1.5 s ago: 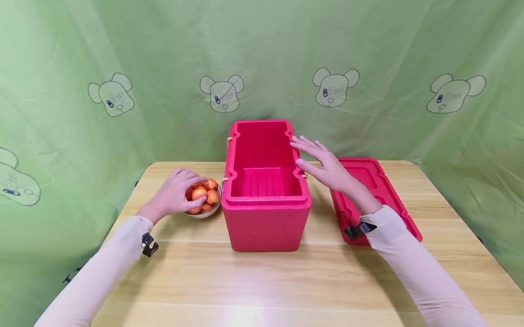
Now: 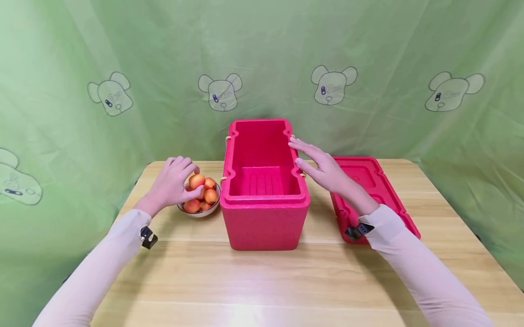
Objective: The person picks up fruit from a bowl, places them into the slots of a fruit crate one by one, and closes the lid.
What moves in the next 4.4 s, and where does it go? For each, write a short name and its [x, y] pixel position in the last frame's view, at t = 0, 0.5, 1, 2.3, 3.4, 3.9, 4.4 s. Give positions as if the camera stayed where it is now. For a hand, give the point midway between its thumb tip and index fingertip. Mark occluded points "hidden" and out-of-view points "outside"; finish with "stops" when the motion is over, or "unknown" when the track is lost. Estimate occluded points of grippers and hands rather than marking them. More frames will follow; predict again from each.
orange-red apricot: [196, 181] [198, 155] [217, 130] [262, 126] [250, 142] [247, 185] hidden
left hand: [213, 180] [213, 153] [232, 130] [277, 127] [263, 134] [261, 135] [253, 133]

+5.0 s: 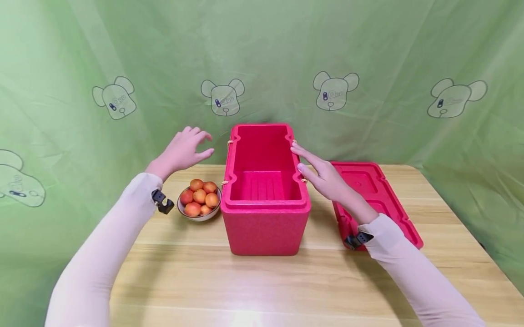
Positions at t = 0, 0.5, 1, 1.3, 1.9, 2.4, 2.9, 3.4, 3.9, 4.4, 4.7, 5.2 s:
orange-red apricot: [196, 184] [196, 184] [196, 184] [197, 184] [196, 183] [194, 175] [197, 156] [217, 129] [244, 124] [256, 133] [257, 132] [252, 170]
left hand: [226, 147] [212, 169] [213, 181] [213, 184] [213, 183] [210, 175] [214, 156] [233, 130] [260, 126] [273, 133] stops

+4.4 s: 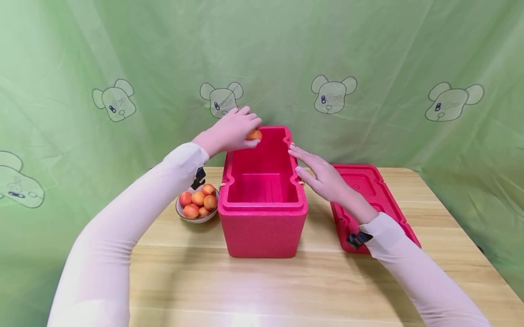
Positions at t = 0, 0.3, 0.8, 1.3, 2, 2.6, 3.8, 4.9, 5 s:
orange-red apricot: [254, 135] [254, 135] [250, 173] stops
orange-red apricot: [209, 190] [209, 190] [209, 190] [209, 190] [209, 190] [209, 190] [208, 189] [199, 175] [199, 172]
left hand: [271, 136] [271, 135] [268, 137] [262, 138] [237, 136] [221, 165] [225, 188] [216, 175] [215, 172]

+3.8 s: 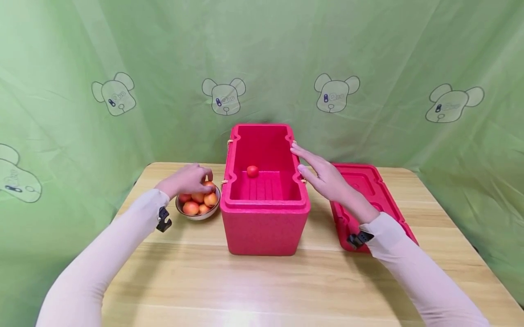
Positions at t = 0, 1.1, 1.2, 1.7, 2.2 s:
orange-red apricot: [209, 186] [201, 172] [200, 169] [205, 148] [224, 132]
left hand: [226, 186] [217, 173] [217, 170] [221, 150] [238, 133]

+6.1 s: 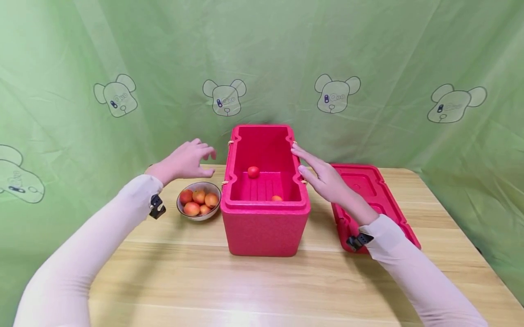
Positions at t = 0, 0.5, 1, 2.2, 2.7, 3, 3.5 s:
orange-red apricot: [211, 200] [211, 200] [212, 199] [213, 195] [208, 185] [206, 176] [202, 158]
left hand: [227, 166] [227, 186] [226, 196] [224, 194] [222, 187] [221, 177] [216, 162]

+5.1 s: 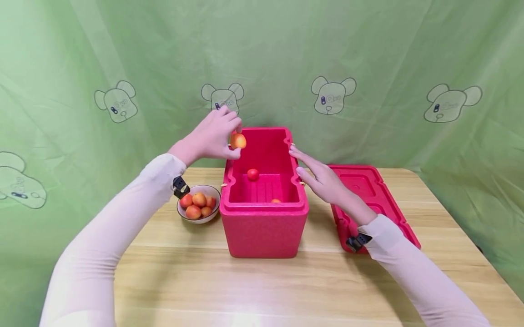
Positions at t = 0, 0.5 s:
orange-red apricot: [238, 142] [243, 152]
left hand: [252, 142] [256, 153]

